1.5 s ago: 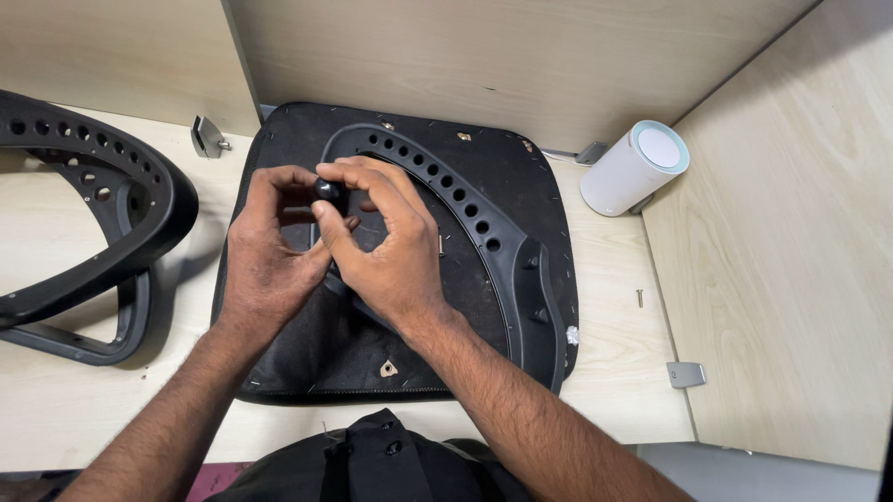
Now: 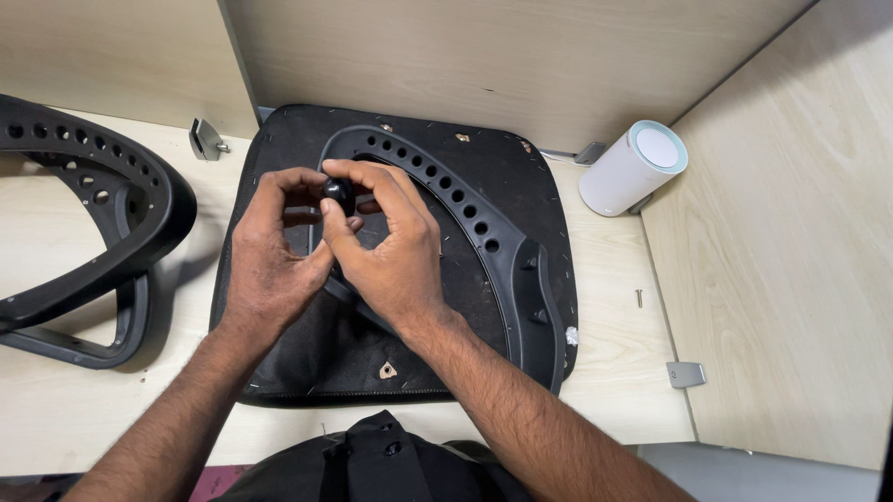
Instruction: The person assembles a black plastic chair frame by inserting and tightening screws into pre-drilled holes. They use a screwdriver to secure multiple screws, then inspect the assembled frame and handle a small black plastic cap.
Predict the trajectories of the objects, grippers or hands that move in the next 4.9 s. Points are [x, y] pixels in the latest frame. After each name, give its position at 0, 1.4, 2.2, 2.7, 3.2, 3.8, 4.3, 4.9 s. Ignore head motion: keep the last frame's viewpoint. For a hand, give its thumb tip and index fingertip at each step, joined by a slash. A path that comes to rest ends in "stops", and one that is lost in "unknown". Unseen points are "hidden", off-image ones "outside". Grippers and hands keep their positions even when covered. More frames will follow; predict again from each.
black-handled screwdriver: [338, 197] [345, 204] [348, 192] [341, 200] [344, 202] [405, 209] [423, 250] [437, 276]
left hand: [354, 226]/[322, 185] [348, 239]/[339, 210] [351, 225]/[335, 191] [340, 233]/[323, 210] [346, 234]/[327, 212] [313, 238]/[290, 224] [341, 243]/[316, 260] [336, 217]/[325, 221]
right hand: [330, 210]/[329, 177] [338, 221]/[325, 168] [345, 211]/[343, 163] [325, 213]/[329, 176] [320, 215]/[331, 166] [390, 189]/[408, 150] [447, 247]/[451, 235] [368, 254]/[362, 251]

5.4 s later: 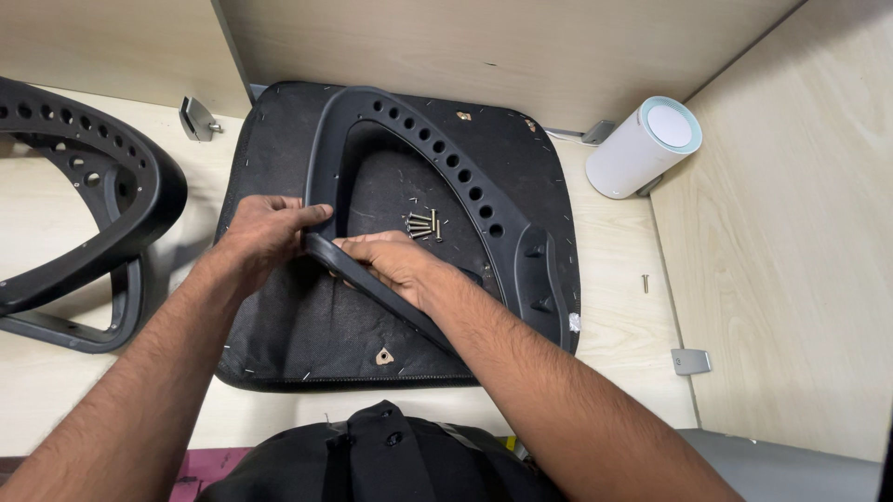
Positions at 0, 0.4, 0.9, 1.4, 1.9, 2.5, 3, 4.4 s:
black-handled screwdriver: [444, 272] [444, 272] [444, 272] [394, 254] [417, 265] [409, 184] [370, 181] [324, 185]
left hand: [323, 214]/[314, 225] [330, 230]/[317, 248] [327, 232]/[318, 253] [325, 235]/[319, 252] [318, 222]/[321, 243] [319, 216]/[320, 244] stops
right hand: [344, 244]/[332, 252] [335, 251]/[334, 258] [333, 251]/[354, 252] [387, 261]/[386, 254] [452, 291]/[446, 267] [406, 189]/[424, 159] [372, 182]/[398, 127] [314, 196]/[321, 145]

